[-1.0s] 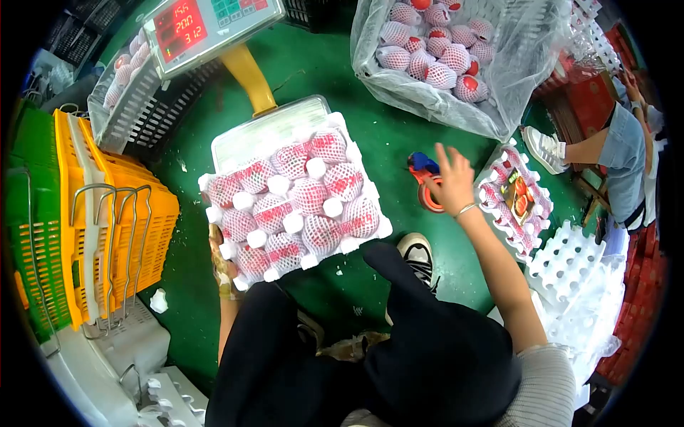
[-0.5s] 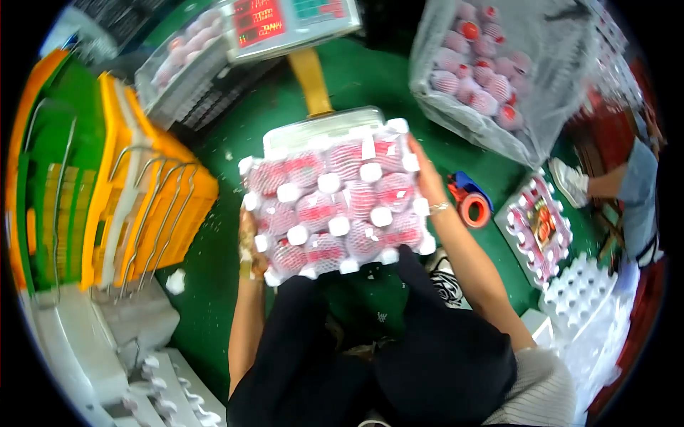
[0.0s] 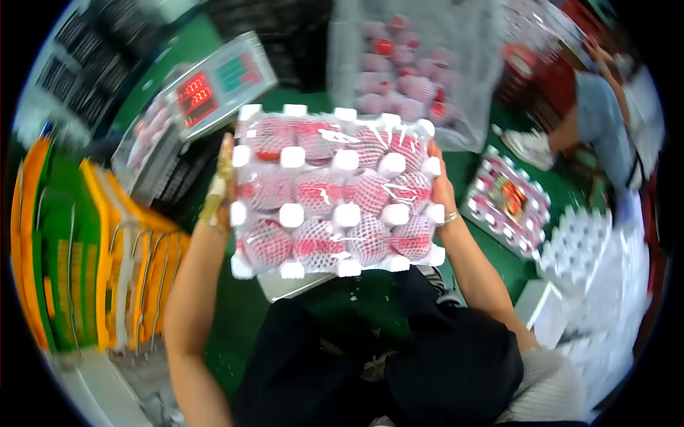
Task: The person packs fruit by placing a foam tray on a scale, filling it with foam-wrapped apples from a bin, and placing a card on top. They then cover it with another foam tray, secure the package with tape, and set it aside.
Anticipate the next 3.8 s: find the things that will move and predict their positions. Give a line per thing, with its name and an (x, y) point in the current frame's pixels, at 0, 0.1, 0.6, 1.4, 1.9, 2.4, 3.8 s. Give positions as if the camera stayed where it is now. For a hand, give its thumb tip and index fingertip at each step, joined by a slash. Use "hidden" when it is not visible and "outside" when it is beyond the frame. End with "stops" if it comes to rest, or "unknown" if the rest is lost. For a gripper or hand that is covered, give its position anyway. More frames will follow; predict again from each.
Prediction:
taped foam tray of apples: (336, 192) (367, 186) (526, 212) (512, 202) stops
printed fruit card: hidden hidden hidden (526, 338) (526, 338) (524, 339) (518, 205)
left hand: (230, 137)/(256, 141) (286, 110)/(303, 108) (488, 146)/(495, 163) (448, 182)/(451, 185) (440, 202)/(440, 204) (438, 195)/(439, 194) (484, 183)/(469, 187)
right hand: (435, 146)/(409, 138) (473, 155)/(460, 139) (574, 208)/(565, 200) (540, 244)/(537, 244) (553, 210)/(545, 212) (512, 340)/(529, 337) (545, 239)/(538, 245)

